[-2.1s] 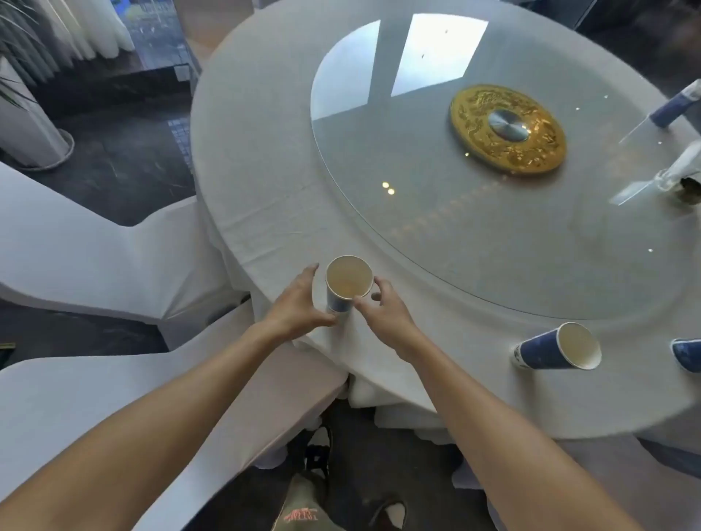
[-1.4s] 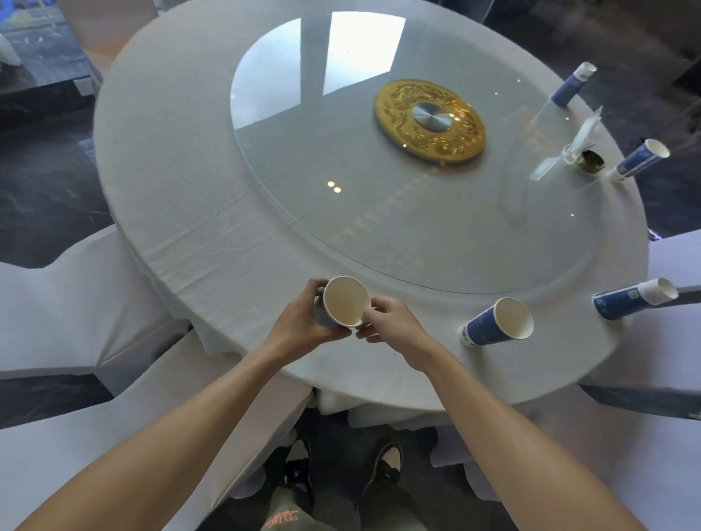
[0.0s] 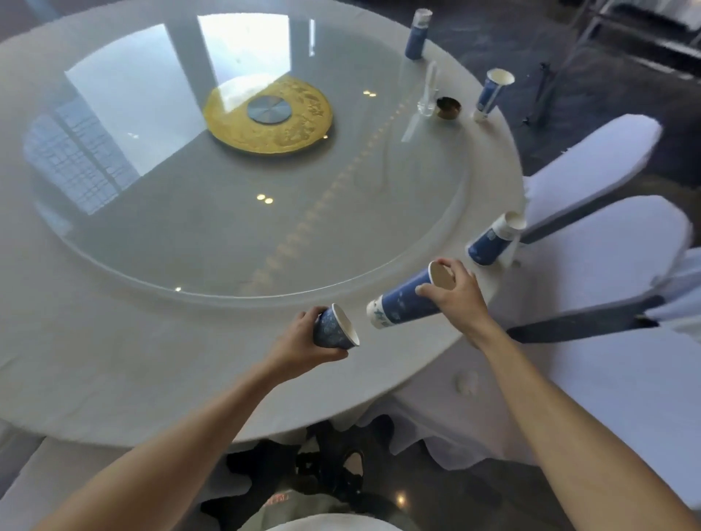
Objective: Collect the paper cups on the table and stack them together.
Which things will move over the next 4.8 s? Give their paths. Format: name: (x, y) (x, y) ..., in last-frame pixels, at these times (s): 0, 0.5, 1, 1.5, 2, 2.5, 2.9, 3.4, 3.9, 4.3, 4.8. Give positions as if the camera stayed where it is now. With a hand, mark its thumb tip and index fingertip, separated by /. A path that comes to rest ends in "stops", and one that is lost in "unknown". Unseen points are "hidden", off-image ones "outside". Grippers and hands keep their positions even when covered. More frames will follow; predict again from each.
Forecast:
blue and white paper cup: (334, 328) (436, 329) (496, 356) (499, 378) (450, 389) (485, 376) (517, 322) (498, 291) (491, 303) (526, 320) (633, 298)
blue and white paper cup: (410, 298) (474, 329) (512, 354) (502, 374) (452, 386) (488, 373) (521, 314) (504, 284) (494, 295) (534, 310) (649, 272)
blue and white paper cup: (495, 239) (495, 239) (495, 239) (495, 239) (495, 239) (495, 239) (495, 239) (495, 239) (486, 250) (529, 260) (634, 330)
crumpled white tissue: (468, 383) (468, 383) hidden hidden hidden (498, 365) (532, 307) hidden hidden hidden hidden
left hand: (349, 354)/(337, 311) (444, 358)/(439, 316) (513, 382)/(496, 343) (517, 399)/(490, 363) (464, 405)/(443, 375) (499, 395)/(476, 363) (534, 344)/(512, 311) (512, 311)/(488, 279) (507, 319)/(475, 292) (547, 337)/(513, 306) (678, 296)/(599, 267)
right hand: (421, 287)/(433, 265) (479, 322)/(489, 306) (513, 343)/(507, 336) (512, 346)/(502, 342) (468, 400)/(457, 377) (501, 365)/(502, 360) (530, 307)/(536, 306) (516, 260)/(515, 240) (509, 242)/(491, 228) (549, 278)/(561, 259) (668, 372)/(680, 346)

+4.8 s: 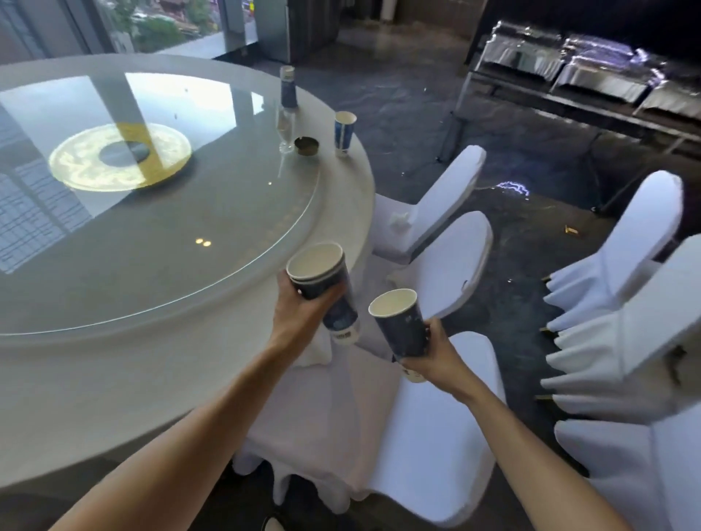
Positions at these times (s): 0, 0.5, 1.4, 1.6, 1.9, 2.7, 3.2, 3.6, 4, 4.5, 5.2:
blue and white paper cup: (328, 293) (527, 293) (452, 256) (433, 257) (423, 250) (393, 271) (395, 277) (412, 229) (430, 185) (444, 169) (401, 199)
blue and white paper cup: (318, 266) (518, 267) (454, 251) (435, 253) (424, 247) (391, 267) (394, 273) (411, 227) (429, 182) (443, 166) (399, 197)
blue and white paper cup: (402, 331) (494, 329) (430, 273) (411, 275) (401, 273) (386, 294) (391, 300) (401, 255) (412, 211) (427, 196) (396, 223)
crumpled white tissue: (396, 278) (396, 278) (396, 278) (396, 278) (396, 278) (396, 278) (401, 247) (406, 213) hidden hidden hidden
left hand: (351, 287)/(315, 269) (554, 299)/(499, 269) (476, 265)/(443, 243) (460, 263)/(429, 245) (443, 256)/(413, 244) (407, 271)/(381, 271) (410, 275)/(386, 277) (430, 225)/(400, 231) (448, 184)/(422, 181) (457, 170)/(433, 168) (412, 198)/(391, 201)
right hand: (408, 367)/(421, 341) (530, 371)/(541, 345) (455, 237)/(441, 228) (435, 245)/(422, 239) (428, 236)/(413, 231) (401, 271)/(380, 262) (410, 276)/(402, 280) (405, 217)/(406, 215) (433, 180)/(445, 178) (436, 145)/(430, 157) (407, 198)/(387, 189)

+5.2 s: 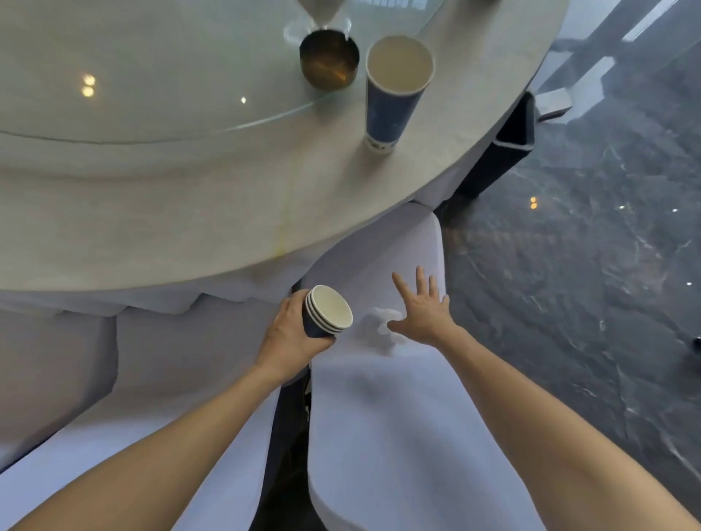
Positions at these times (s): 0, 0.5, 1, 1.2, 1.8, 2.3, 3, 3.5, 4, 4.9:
blue and white paper cup: (324, 313) (338, 319) (355, 299) (373, 283) (508, 306) (498, 302) (410, 267) (457, 109) outside outside
blue and white paper cup: (330, 308) (343, 313) (361, 293) (380, 276) (512, 293) (498, 290) (402, 252) (445, 84) outside outside
blue and white paper cup: (315, 321) (330, 326) (346, 308) (363, 294) (500, 324) (494, 321) (419, 291) (478, 140) outside outside
blue and white paper cup: (393, 93) (393, 93) (393, 93) (393, 93) (393, 93) (393, 93) (393, 93) (422, 76) (523, 33) outside
crumpled white tissue: (387, 326) (385, 350) (402, 276) (405, 242) hidden hidden hidden hidden hidden outside
left hand: (336, 339)/(313, 294) (348, 340)/(329, 303) (368, 329)/(347, 278) (391, 318)/(367, 260) (545, 338)/(498, 289) (541, 321)/(475, 283) (443, 270)/(379, 259) (505, 96)/(410, 107) outside outside
right hand: (389, 322)/(395, 272) (392, 356)/(385, 348) (396, 272)/(411, 279) (400, 246)/(420, 253) (555, 302)/(525, 318) (560, 314)/(531, 316) (423, 121)/(388, 4) (450, 77)/(416, 25) (555, 16)/outside outside

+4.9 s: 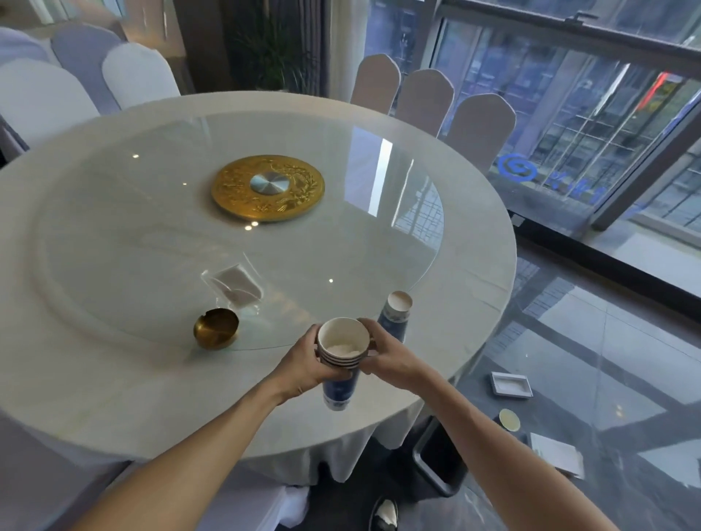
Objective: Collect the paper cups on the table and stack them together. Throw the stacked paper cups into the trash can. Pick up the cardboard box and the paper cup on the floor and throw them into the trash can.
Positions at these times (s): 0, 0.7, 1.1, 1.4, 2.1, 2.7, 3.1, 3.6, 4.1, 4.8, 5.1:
blue and white paper cup: (343, 355) (342, 325) (375, 280) (415, 261) (498, 318) (532, 363) (522, 395) (470, 440) (456, 446) hidden hidden
blue and white paper cup: (343, 340) (339, 311) (373, 269) (412, 248) (499, 307) (537, 352) (522, 393) (470, 440) (456, 445) hidden hidden
blue and white paper cup: (342, 363) (343, 331) (377, 285) (417, 267) (498, 324) (530, 368) (522, 396) (470, 441) (456, 446) hidden hidden
blue and white paper cup: (341, 382) (343, 352) (379, 309) (421, 288) (496, 333) (525, 374) (516, 399) (465, 445) (451, 450) hidden hidden
blue and white paper cup: (394, 316) (394, 329) (410, 324) (442, 334) (494, 353) (518, 390) (517, 400) (467, 444) (454, 449) hidden hidden
crumpled white tissue: (344, 349) (341, 319) (387, 317) (423, 315) (499, 312) (539, 358) (522, 398) (470, 440) (456, 446) hidden hidden
left hand: (349, 378)/(334, 332) (362, 332)/(324, 313) (395, 288)/(362, 267) (430, 267)/(400, 247) (509, 327)/(491, 308) (547, 385)/(526, 349) (532, 424)/(512, 392) (461, 437)/(461, 438) (442, 456)/(445, 454) (539, 420)/(520, 401) (620, 428)/(584, 394)
right hand: (360, 368)/(352, 332) (392, 317)/(378, 304) (433, 337)/(428, 316) (459, 361)/(458, 333) (483, 370)/(502, 345) (557, 374)/(543, 372) (538, 405)/(529, 401) (482, 450)/(476, 442) (467, 463)/(462, 450) (577, 437)/(573, 434) (654, 452)/(651, 436)

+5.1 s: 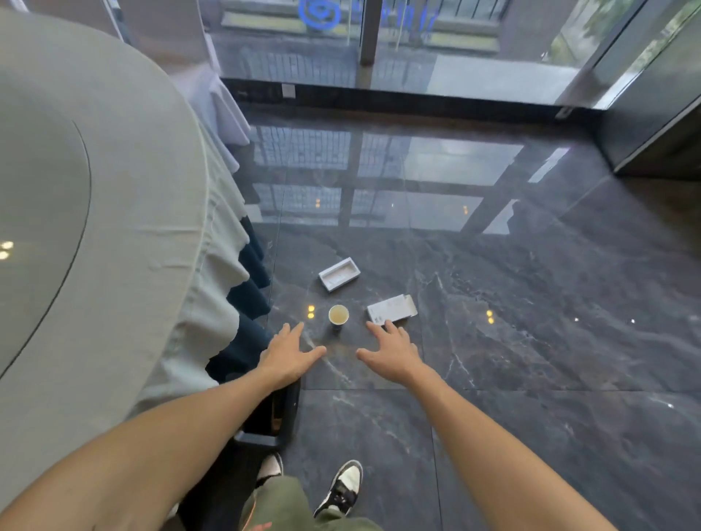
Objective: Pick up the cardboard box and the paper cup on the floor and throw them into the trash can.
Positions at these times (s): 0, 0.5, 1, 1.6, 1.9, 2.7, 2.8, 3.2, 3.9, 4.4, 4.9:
blue and white paper cup: (338, 317) (338, 317) (338, 317) (338, 317) (338, 317) (338, 317) (338, 317) (338, 317) (338, 317) (342, 304) (369, 260)
white cardboard box tray: (338, 274) (338, 274) (338, 274) (338, 274) (338, 274) (343, 276) (344, 271) (336, 255) (326, 249) (326, 246) (309, 236)
white cardboard box with barcode: (391, 310) (391, 310) (391, 310) (391, 310) (391, 310) (371, 285) (366, 276) (351, 267) (341, 266) (340, 265) (332, 257)
left hand: (328, 344)/(303, 318) (377, 309)/(344, 271) (375, 260)/(351, 245) (360, 265)/(345, 257) (352, 277)/(341, 270) (343, 279)/(333, 279) (345, 269)/(335, 273) (346, 260)/(344, 262) (341, 260)/(331, 258) (341, 262)/(328, 260) (332, 255)/(313, 252)
right hand: (361, 348)/(370, 320) (399, 310)/(407, 272) (408, 272)/(412, 244) (384, 292)/(382, 271) (382, 312)/(378, 292) (372, 275)/(376, 277) (370, 266)/(372, 270) (352, 255)/(357, 260) (345, 329)/(344, 308) (348, 317)/(345, 304) (369, 276)/(376, 273)

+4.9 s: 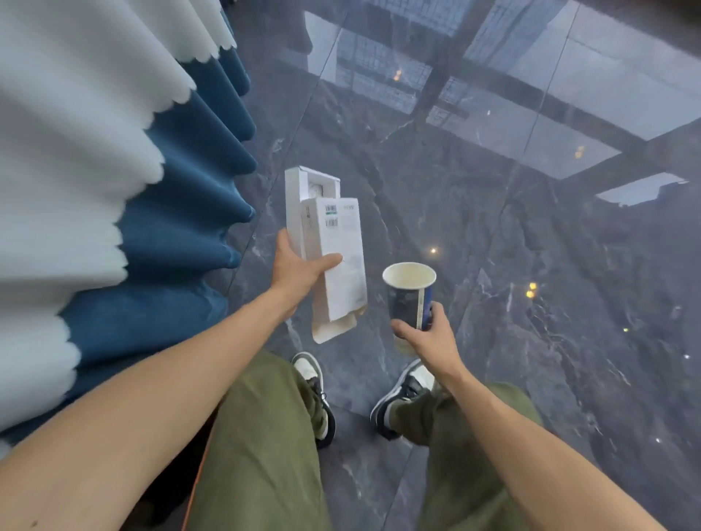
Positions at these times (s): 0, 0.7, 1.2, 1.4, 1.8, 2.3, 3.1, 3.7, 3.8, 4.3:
blue and white paper cup: (409, 303) outside outside outside outside outside outside hidden hidden hidden
white cardboard box tray: (307, 197) (67, 395) outside outside outside outside outside outside outside (76, 524)
white cardboard box with barcode: (336, 265) outside hidden outside outside outside outside outside stops
left hand: (338, 258)/(303, 236) (120, 514)/(110, 425) outside outside outside outside outside outside outside outside
right hand: (394, 328)/(414, 320) (292, 524)/(336, 500) outside outside outside outside outside outside outside outside

